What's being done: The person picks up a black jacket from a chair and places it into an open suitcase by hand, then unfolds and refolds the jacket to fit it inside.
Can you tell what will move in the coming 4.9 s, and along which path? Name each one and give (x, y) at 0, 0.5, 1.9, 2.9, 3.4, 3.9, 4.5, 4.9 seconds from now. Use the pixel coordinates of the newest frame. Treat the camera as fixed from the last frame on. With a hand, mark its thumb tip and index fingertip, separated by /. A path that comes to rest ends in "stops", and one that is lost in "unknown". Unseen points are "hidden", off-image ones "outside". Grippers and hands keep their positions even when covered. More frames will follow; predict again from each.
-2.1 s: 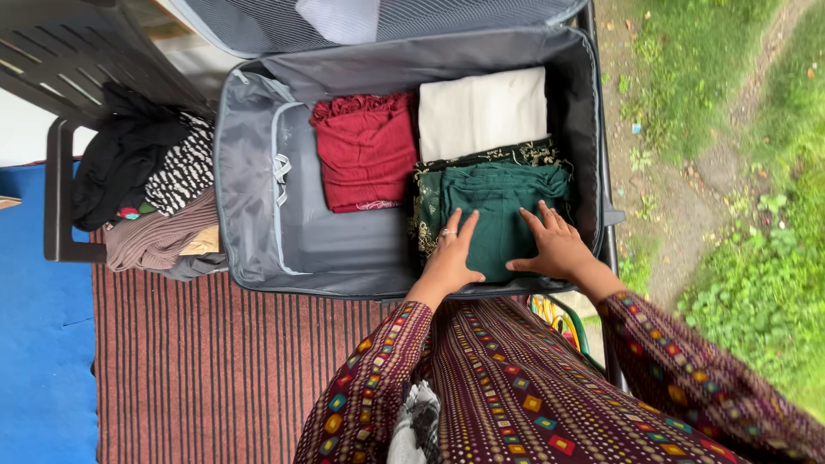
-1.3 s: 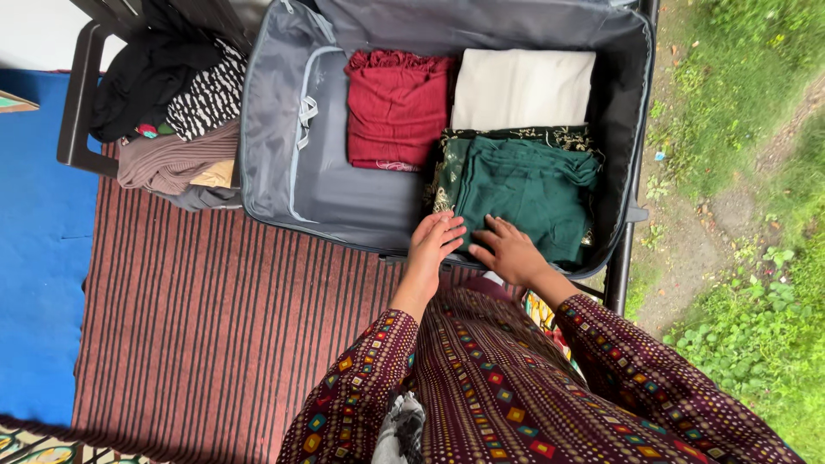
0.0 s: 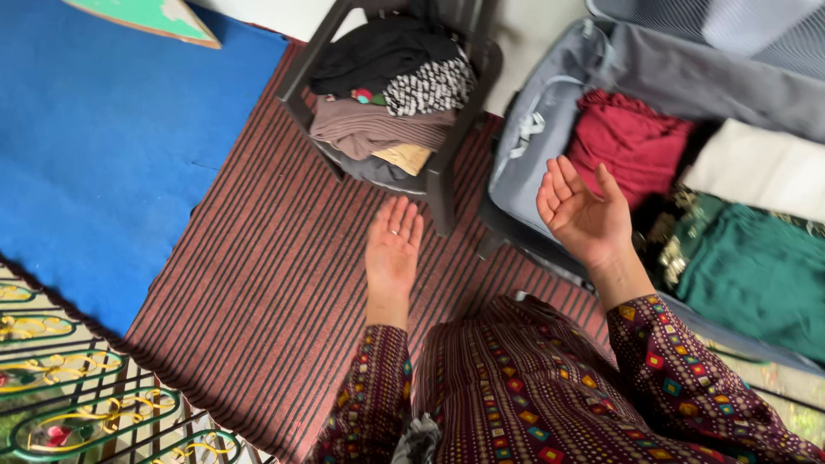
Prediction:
black jacket: (380, 52) (380, 52) (402, 90) (412, 96) (434, 38) (469, 97) (550, 135) (657, 243)
left hand: (378, 214)/(394, 199) (335, 208)/(353, 195) (357, 72)/(368, 81) (349, 50)/(357, 57) (432, 46)/outside (472, 4)/outside (620, 31)/(610, 17) (758, 104)/(742, 119)
right hand: (600, 163)/(562, 159) (509, 120)/(481, 120) (418, 69)/(436, 64) (417, 104)/(417, 102) (455, 7)/(457, 15) (466, 155)/(484, 158) (563, 233)/(551, 240) (669, 333)/(681, 315)

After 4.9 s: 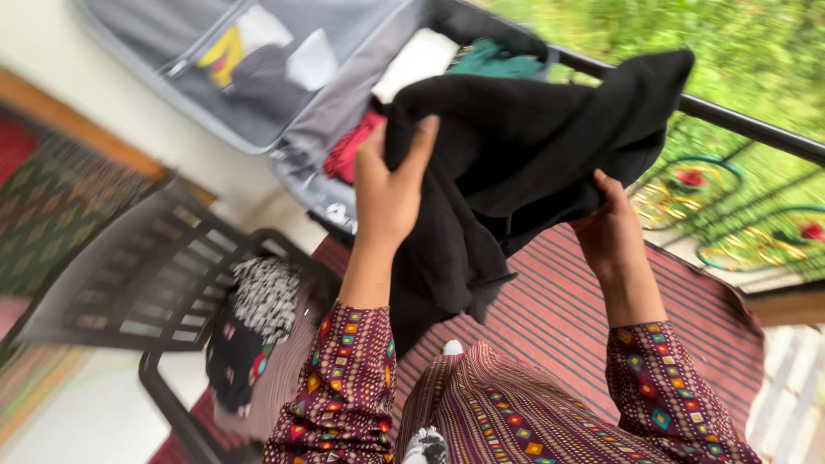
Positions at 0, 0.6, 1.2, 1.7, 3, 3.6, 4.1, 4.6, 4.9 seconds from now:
black jacket: (509, 168) (589, 118) (601, 61) (620, 14) (529, 79) (521, 104) (519, 113) (533, 100) (547, 83)
left hand: (432, 119)/(434, 122) (505, 106)/(508, 92) (528, 78)/(524, 66) (526, 55)/(512, 40) (511, 167)/(509, 181) (403, 233)/(391, 232) (384, 229)/(372, 240) (513, 132)/(515, 119) (542, 116)/(557, 108)
right hand: (600, 175)/(581, 160) (673, 96)/(642, 122) (693, 15)/(675, 25) outside (556, 156)/(559, 149) (549, 171)/(541, 177) (567, 165)/(569, 135) (585, 174)/(589, 163) (610, 150)/(599, 139)

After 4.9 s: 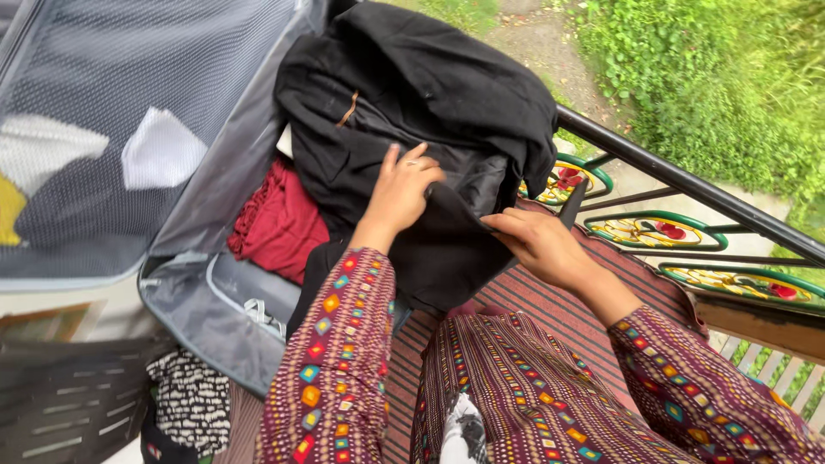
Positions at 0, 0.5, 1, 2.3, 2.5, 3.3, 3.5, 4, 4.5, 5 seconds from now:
black jacket: (419, 148) (440, 125) (432, 142) (424, 150) (425, 153) (412, 144) (415, 147) (405, 140) (411, 122) (411, 114)
left hand: (423, 184)/(441, 171) (417, 116)/(408, 87) (399, 247)/(393, 251) (363, 222)/(370, 212) (361, 230)/(365, 221) (374, 249)/(364, 251) (378, 236)/(359, 234) (405, 231)/(396, 215) (418, 162)/(418, 162) (468, 122)/(465, 124)
right hand: (499, 239)/(487, 222) (565, 166)/(571, 135) (497, 269)/(491, 280) (530, 216)/(513, 216) (538, 233)/(527, 233) (528, 222)/(523, 214) (502, 202)/(502, 182) (494, 167)/(503, 138) (512, 114)/(544, 44) (527, 59)/(530, 53)

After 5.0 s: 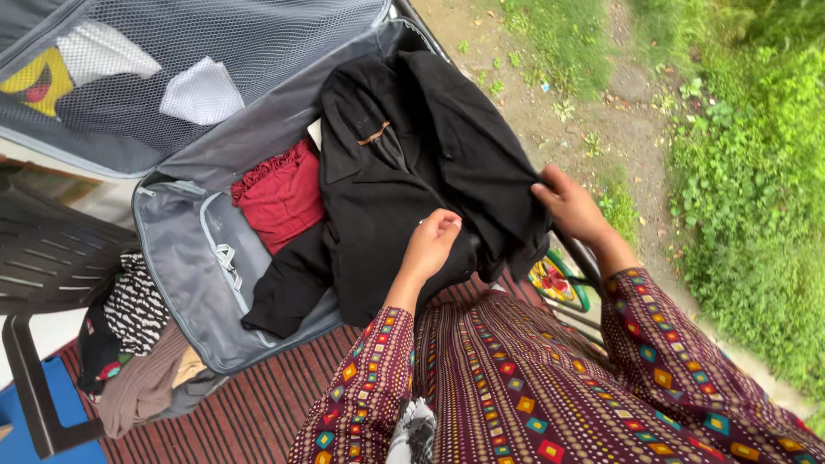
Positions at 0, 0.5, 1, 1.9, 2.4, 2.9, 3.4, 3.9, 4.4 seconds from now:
black jacket: (419, 187) (443, 184) (434, 181) (422, 189) (413, 185) (419, 185) (419, 193) (424, 199) (420, 202)
left hand: (458, 222)/(457, 220) (455, 223)/(456, 221) (464, 232)/(463, 232) (466, 247)/(458, 237) (456, 188)/(461, 186) (470, 169)/(469, 178) (455, 167)/(464, 165) (409, 193)/(416, 177) (412, 204)/(420, 183)
right hand: (536, 190)/(543, 185) (591, 148)/(610, 130) (628, 94)/(633, 80) (483, 207)/(486, 201) (494, 194)/(496, 189) (482, 245)/(500, 228) (548, 259)/(547, 255) (509, 282)/(506, 291) (494, 260)/(505, 251)

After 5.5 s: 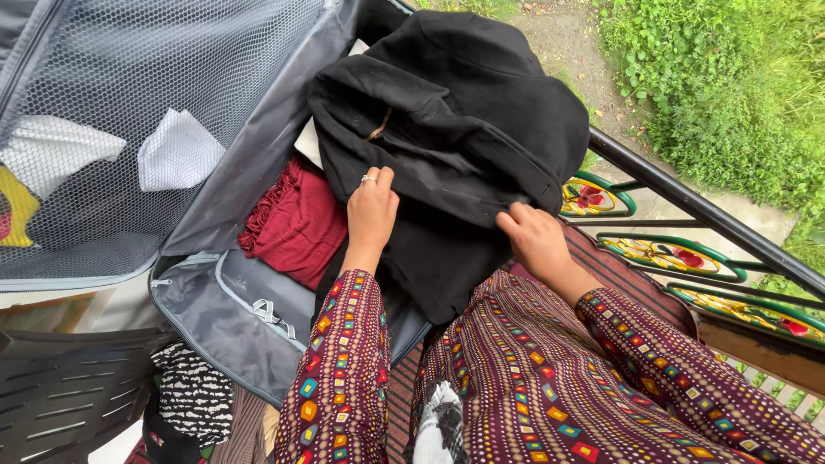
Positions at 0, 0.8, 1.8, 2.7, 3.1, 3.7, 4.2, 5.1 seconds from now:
black jacket: (445, 155) (438, 164) (446, 162) (438, 163) (434, 167) (432, 176) (436, 177) (430, 168)
left hand: (390, 189)/(388, 182) (380, 224)/(381, 212) (365, 168)/(373, 164) (411, 182)/(408, 176) (411, 147)/(425, 117) (386, 136)/(381, 136) (379, 100)/(375, 89) (423, 166)/(397, 155)
right hand: (510, 233)/(505, 224) (502, 247)/(497, 231) (490, 224)/(502, 216) (517, 228)/(525, 215) (530, 203)/(540, 183) (534, 211)/(535, 210) (528, 215)/(522, 198) (503, 237)/(495, 209)

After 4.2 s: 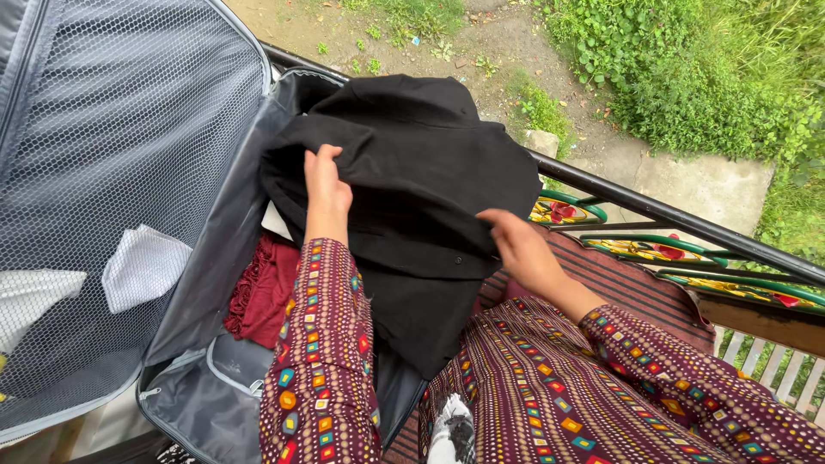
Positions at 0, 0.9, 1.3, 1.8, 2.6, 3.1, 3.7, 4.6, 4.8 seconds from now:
black jacket: (406, 209) (397, 202) (394, 195) (413, 174) (401, 164) (411, 164) (409, 166) (426, 181) (421, 186)
left hand: (337, 147)/(331, 138) (392, 201)/(365, 196) (427, 216)/(416, 194) (492, 152)/(487, 136) (483, 142)/(468, 133) (481, 136)/(463, 135) (422, 157)/(437, 121) (423, 150)/(417, 107) (425, 137)/(406, 118)
right hand: (499, 229)/(490, 213) (481, 254)/(467, 229) (509, 186)/(498, 174) (503, 144)/(520, 137) (512, 170)/(503, 165) (494, 173)/(493, 168) (509, 208)/(507, 196) (529, 228)/(539, 191) (522, 228)/(525, 200)

